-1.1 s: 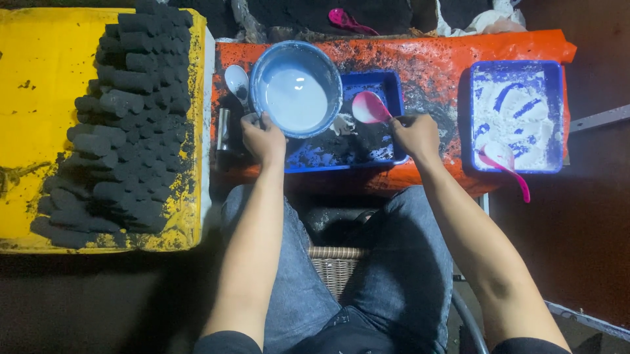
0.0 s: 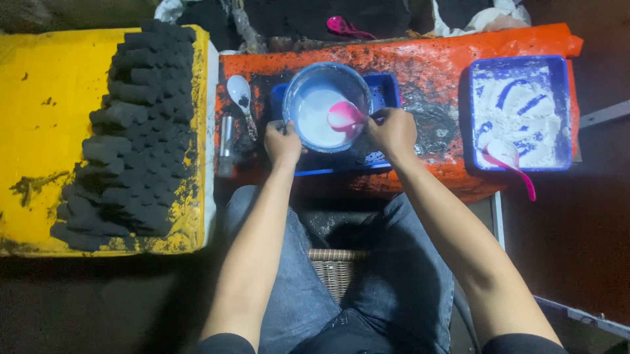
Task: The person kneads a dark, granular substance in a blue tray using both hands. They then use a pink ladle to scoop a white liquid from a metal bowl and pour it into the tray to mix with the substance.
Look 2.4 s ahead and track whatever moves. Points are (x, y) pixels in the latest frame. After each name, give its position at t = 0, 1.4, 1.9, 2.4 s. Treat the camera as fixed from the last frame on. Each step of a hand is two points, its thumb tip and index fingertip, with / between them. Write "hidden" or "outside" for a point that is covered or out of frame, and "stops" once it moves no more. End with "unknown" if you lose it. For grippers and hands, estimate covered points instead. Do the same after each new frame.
round blue-gray bowl: (327, 107) (440, 119) stops
pink plastic ladle: (356, 117) (453, 139) stops
left hand: (294, 122)/(287, 125) (390, 107)/(379, 116) (318, 117)/(308, 110) (325, 108)/(326, 100)
right hand: (366, 121)/(372, 119) (488, 128)/(501, 128) (368, 123)/(377, 107) (357, 119)/(359, 103)

